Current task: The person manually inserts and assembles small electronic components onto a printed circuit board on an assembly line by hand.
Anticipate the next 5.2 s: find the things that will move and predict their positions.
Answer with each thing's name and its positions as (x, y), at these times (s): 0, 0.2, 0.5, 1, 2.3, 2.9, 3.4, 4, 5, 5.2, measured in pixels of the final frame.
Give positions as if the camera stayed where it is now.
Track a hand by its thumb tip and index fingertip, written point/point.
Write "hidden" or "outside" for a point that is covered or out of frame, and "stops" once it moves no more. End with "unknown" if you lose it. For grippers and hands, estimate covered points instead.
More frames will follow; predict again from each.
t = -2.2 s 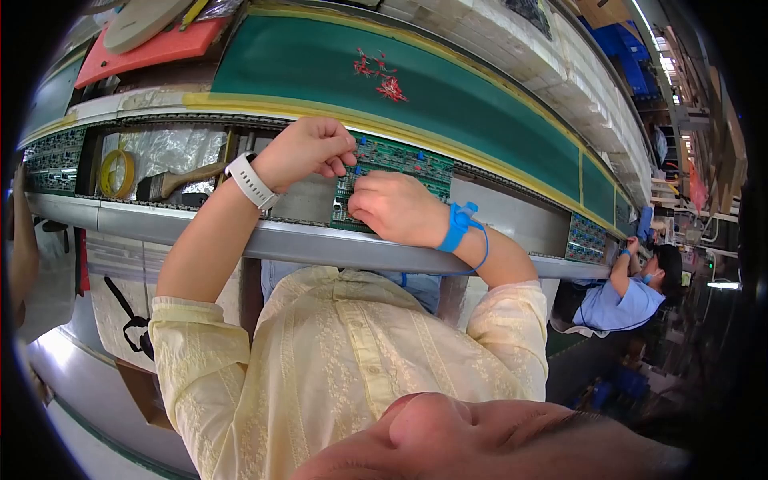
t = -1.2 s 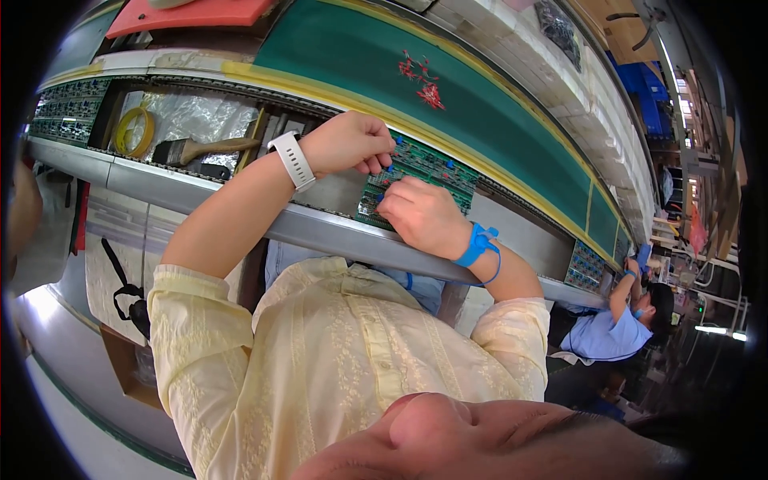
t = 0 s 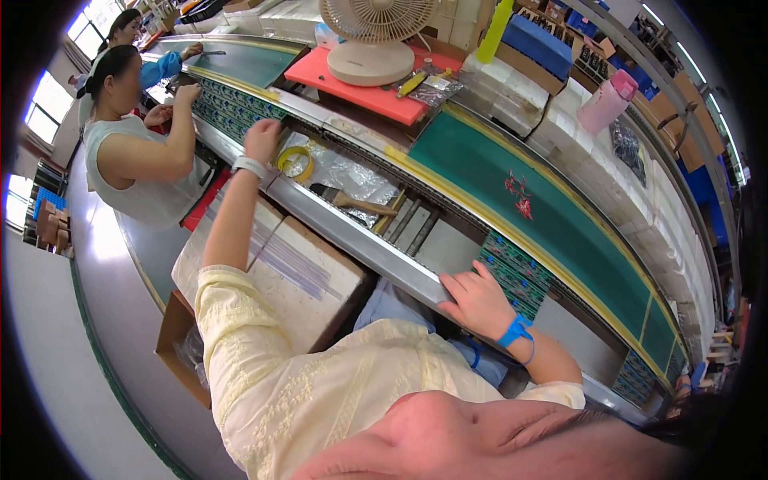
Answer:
green printed circuit board: (514, 274) (543, 301) (585, 339) (612, 363) stops
green printed circuit board: (252, 121) (252, 121) (260, 123) (271, 131) (466, 252) stops
handful of small red components: (524, 208) (524, 208) (524, 208) (524, 208) (524, 202) (527, 195) (522, 191) (509, 194) (491, 224) (492, 222)
left hand: (276, 124)/(276, 121) (229, 127)/(229, 125) (228, 129)/(229, 123) (235, 134)/(237, 132) (417, 253)/(420, 252) (520, 176)/(529, 194) (512, 188)/(515, 184) (499, 183)/(503, 184) (487, 234)/(487, 242) (489, 237)/(486, 244)
right hand: (444, 308)/(443, 281) (476, 321)/(481, 300) (537, 337)/(545, 330) (580, 350)/(582, 351) (518, 209)/(517, 206) (526, 197)/(525, 192) (523, 198)/(525, 190) (516, 202)/(517, 200) (497, 241)/(499, 216) (498, 243)/(501, 221)

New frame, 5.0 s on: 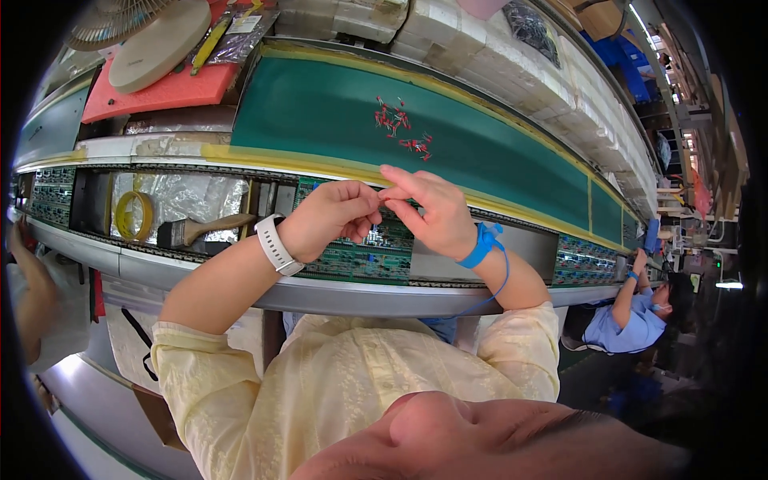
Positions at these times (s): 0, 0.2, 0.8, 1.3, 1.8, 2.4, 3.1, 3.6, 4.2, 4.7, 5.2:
handful of small red components: (372, 203) (373, 202) (356, 187) (348, 189) (352, 191) (364, 189) (374, 180) (378, 178) (373, 180) (374, 201) (361, 204)
left hand: (374, 198)/(377, 206) (378, 201)/(377, 210) (359, 177)/(367, 176) (359, 184)/(365, 179) (363, 184)/(367, 181) (368, 187)/(374, 184) (372, 182)/(378, 179) (374, 182)/(378, 176) (374, 181)/(375, 180) (382, 211)/(382, 171) (382, 212)/(384, 195)
right hand: (390, 205)/(381, 176) (392, 206)/(385, 182) (393, 201)/(390, 195) (389, 212)/(385, 209) (387, 216)/(384, 211) (390, 211)/(385, 207) (388, 210)/(385, 204) (392, 209)/(388, 204) (398, 213)/(386, 210) (393, 204)/(382, 192) (389, 210)/(387, 200)

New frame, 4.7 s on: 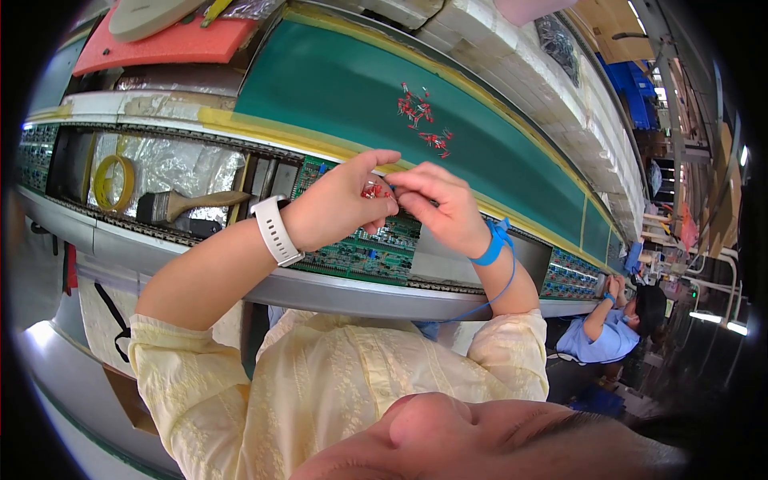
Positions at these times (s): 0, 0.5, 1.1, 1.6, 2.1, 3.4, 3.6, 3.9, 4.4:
handful of small red components: (373, 191) (366, 193) (361, 174) (352, 166) (354, 168) (364, 171) (366, 175) (365, 199) (367, 175)
left hand: (393, 207)/(393, 163) (392, 207)/(394, 189) (377, 177)/(380, 177) (361, 158)/(373, 160) (367, 161)/(379, 164) (372, 163)/(384, 167) (374, 164)/(389, 172) (385, 176)/(393, 195) (375, 166)/(389, 161)
right hand: (403, 200)/(394, 186) (399, 206)/(399, 196) (403, 197)/(405, 191) (393, 205)/(393, 203) (392, 206)/(393, 204) (392, 209)/(390, 206) (395, 210)/(393, 204) (401, 196)/(404, 183) (409, 206)/(410, 199)

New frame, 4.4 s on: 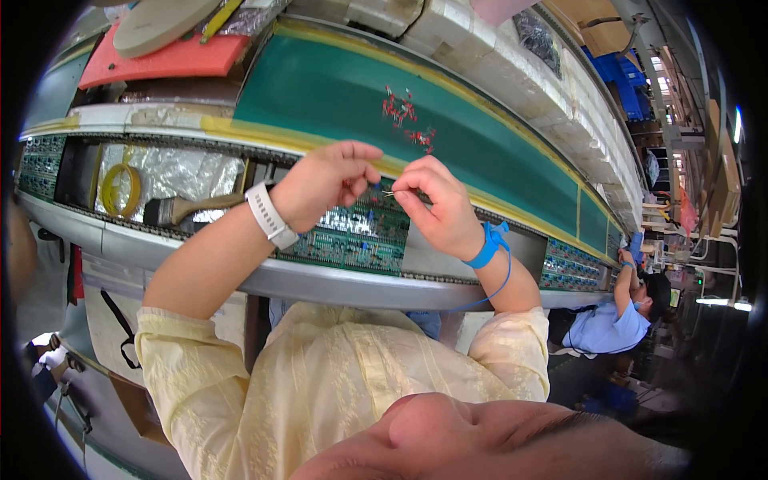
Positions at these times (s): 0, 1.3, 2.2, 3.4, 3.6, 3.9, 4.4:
handful of small red components: (358, 172) (354, 167) (354, 167) (368, 188) (370, 192) (366, 178) (358, 170)
left hand: (364, 162)/(378, 157) (363, 157)/(374, 159) (364, 158)/(375, 159) (380, 185)/(397, 182) (380, 189)/(385, 195) (377, 178)/(380, 186) (366, 165)/(373, 167)
right hand: (397, 197)/(398, 190) (379, 229)/(377, 225) (377, 228)/(376, 224) (392, 194)/(390, 188) (395, 193)/(394, 187) (399, 199)/(399, 194) (381, 229)/(382, 225)

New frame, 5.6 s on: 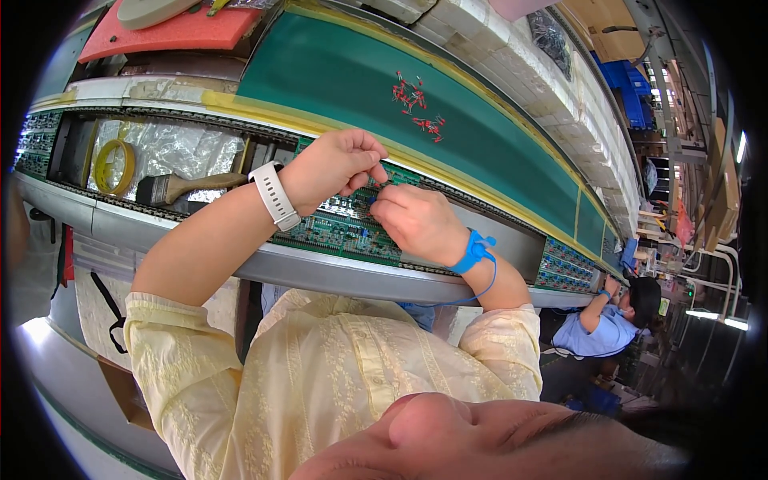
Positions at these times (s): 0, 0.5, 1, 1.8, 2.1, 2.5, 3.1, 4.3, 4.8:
handful of small red components: (366, 157) (367, 157) (366, 154) (374, 176) (372, 162) (364, 152) (361, 159) (371, 156) (370, 157)
left hand: (376, 155)/(382, 157) (376, 156)/(383, 158) (377, 155)/(383, 157) (390, 180)/(404, 167) (381, 162)/(390, 155) (376, 144)/(384, 143) (376, 149)/(388, 148) (387, 151)/(385, 153) (386, 154)/(385, 156)
right hand: (384, 220)/(380, 215) (379, 221)/(376, 215) (382, 222)/(379, 216) (401, 186)/(398, 177) (405, 192)/(406, 185) (375, 246)/(376, 243) (372, 245)/(376, 243) (382, 249)/(373, 240) (382, 249)/(373, 241)

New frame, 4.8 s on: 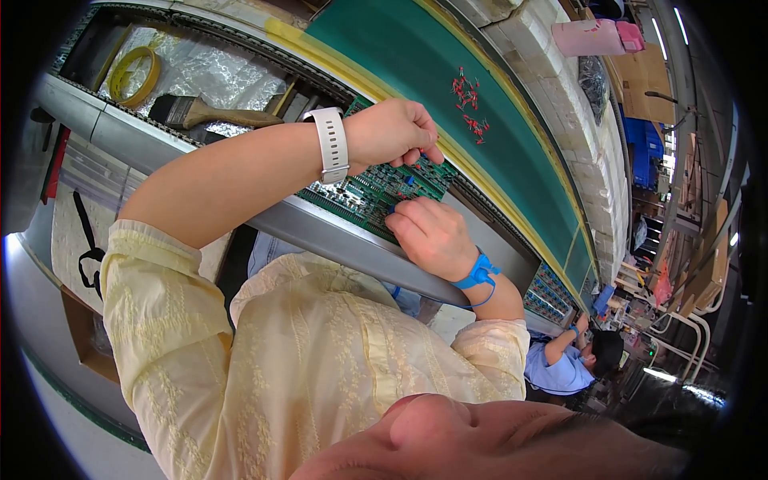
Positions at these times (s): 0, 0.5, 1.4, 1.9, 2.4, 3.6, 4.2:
handful of small red components: (416, 138) (419, 136) (425, 160) (418, 141) (417, 141) hidden (422, 139)
left hand: (433, 140)/(431, 142) (438, 136)/(432, 141) (441, 162)/(434, 168) (429, 144)/(432, 142) (428, 146)/(430, 144) unknown
right hand: (401, 232)/(396, 221) (402, 235)/(393, 223) (450, 175)/(454, 167) (398, 230)/(400, 225) (393, 227)/(394, 223) (398, 225)/(398, 223) (406, 237)/(405, 232)

